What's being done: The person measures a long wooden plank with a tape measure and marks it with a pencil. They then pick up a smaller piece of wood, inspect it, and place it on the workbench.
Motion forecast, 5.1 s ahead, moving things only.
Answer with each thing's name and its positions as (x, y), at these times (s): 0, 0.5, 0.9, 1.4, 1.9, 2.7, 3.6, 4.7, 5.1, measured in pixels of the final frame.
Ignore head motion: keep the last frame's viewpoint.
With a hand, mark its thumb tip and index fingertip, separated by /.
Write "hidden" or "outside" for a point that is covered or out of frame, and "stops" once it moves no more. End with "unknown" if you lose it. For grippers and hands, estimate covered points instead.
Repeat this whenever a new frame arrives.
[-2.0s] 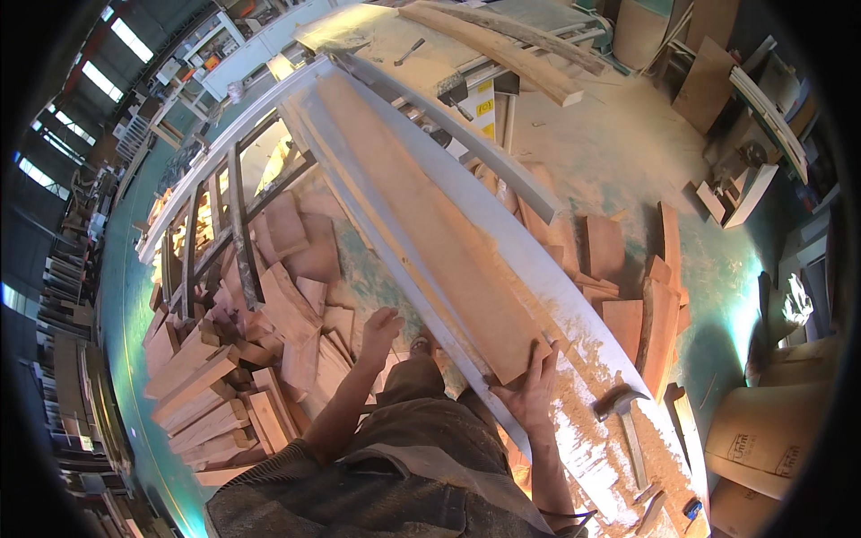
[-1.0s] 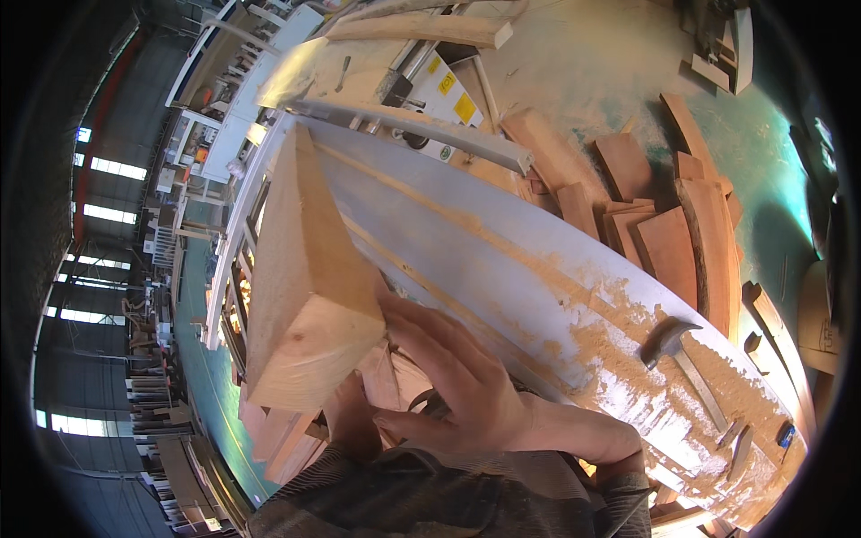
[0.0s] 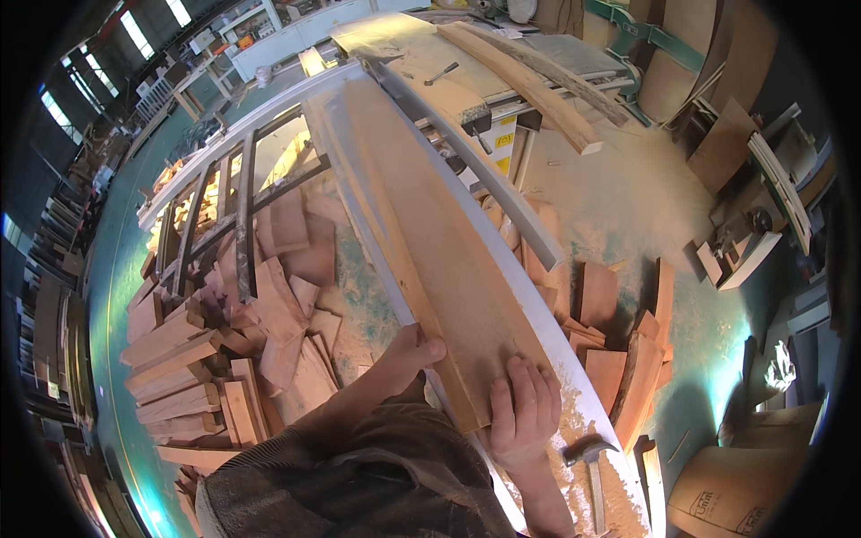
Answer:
long wooden plank: (437, 249) (448, 231) (440, 227) (447, 262) (429, 214) (425, 201) (425, 201) (425, 201) (411, 194)
sliding saw table carriage: (410, 303) (410, 303) (410, 303) (410, 303) (410, 303) (412, 259) (405, 267) (388, 238) (354, 282)
left hand: (443, 340)/(453, 324) (408, 238)/(441, 256) (407, 200)/(439, 199) (433, 267)/(449, 269) (415, 215)/(418, 223) (374, 202)/(364, 223) (365, 201)/(359, 224) (368, 174)/(352, 175) (411, 135)/(388, 131)
right hand: (494, 396)/(497, 383) (482, 412)/(526, 396) (469, 427)/(523, 415) (535, 465)/(533, 462) (523, 390)/(522, 380) (536, 407)/(554, 404) (531, 407)/(551, 402) (554, 385)/(563, 391) (559, 361)/(551, 371)

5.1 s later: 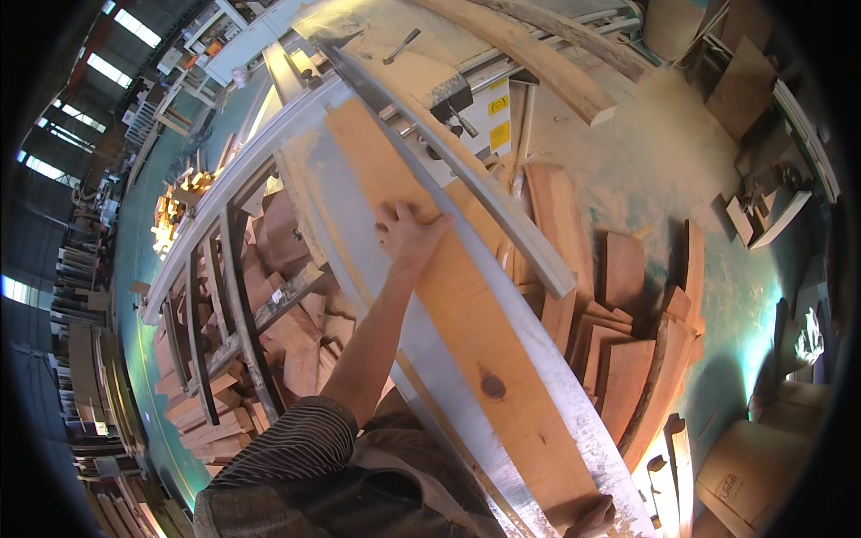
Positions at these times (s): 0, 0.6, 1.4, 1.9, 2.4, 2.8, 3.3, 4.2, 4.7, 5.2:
long wooden plank: (460, 307) (445, 267) (426, 245) (419, 225) (413, 212) (412, 214) (410, 239) (417, 221) (430, 222) (440, 262)
left hand: (450, 221)/(410, 209) (418, 163)/(382, 155) (372, 175)/(367, 165) (364, 162)/(361, 153) (363, 154)/(357, 145) (364, 155)/(361, 146) (365, 155)/(363, 146) (369, 158)/(363, 148) (382, 184)/(380, 173) (410, 224)/(377, 199)
right hand: (617, 498)/(608, 498) (607, 458)/(613, 453) (597, 433)/(602, 427) (585, 408)/(590, 404) (576, 385)/(582, 385) (576, 386)/(582, 390) unknown

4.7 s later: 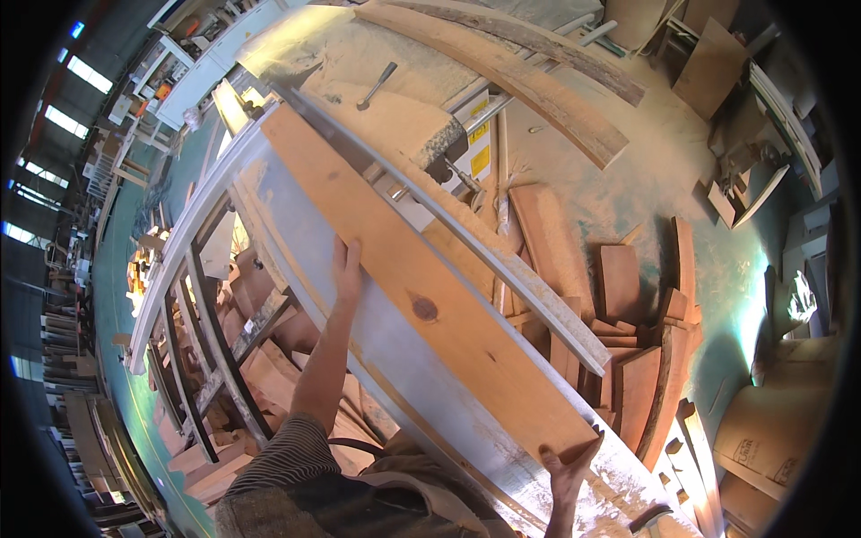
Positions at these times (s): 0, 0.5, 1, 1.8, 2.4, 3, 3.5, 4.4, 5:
long wooden plank: (410, 272) (456, 326) (519, 375) (559, 384) (558, 382) (557, 385) (561, 386) (475, 330) (463, 322)
left hand: (353, 242)/(348, 227) (391, 283)/(351, 260) (535, 455)/(566, 437) (542, 439)/(573, 428) (541, 437)/(573, 426) (542, 438)/(573, 427) (544, 439)/(574, 426) (483, 322)/(478, 288) (472, 292)/(463, 272)
right hand: (547, 453)/(599, 431) (559, 466)/(603, 447) (555, 476)/(584, 460) (565, 467)/(593, 452) (565, 465)/(594, 451) (566, 466)/(593, 452) (567, 465)/(593, 451) (604, 439)/(616, 424) (604, 435)/(603, 430)

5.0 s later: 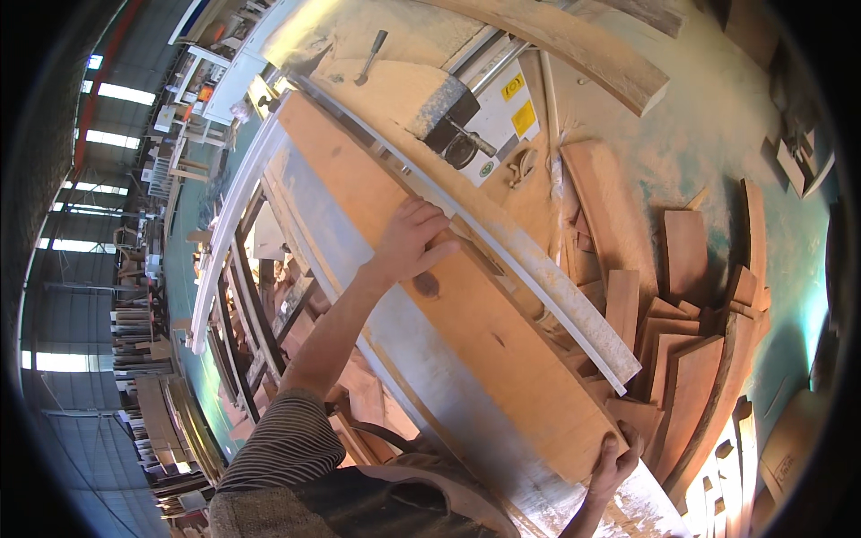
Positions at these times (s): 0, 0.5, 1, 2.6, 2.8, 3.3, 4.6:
long wooden plank: (441, 280) (440, 274) (436, 269) (490, 334) (495, 333) (481, 330) (457, 276)
left hand: (455, 247)/(446, 225) (454, 247)/(447, 223) (453, 241)/(441, 222) (414, 206)/(414, 190) (419, 209)/(418, 194) (421, 217)/(415, 193) (512, 312)/(493, 273)
right hand: (611, 437)/(618, 428) (611, 434)/(620, 427) (611, 430)/(619, 422) (560, 448)/(604, 440) (561, 448)/(604, 442) (561, 446)/(602, 440) (591, 458)/(616, 448)

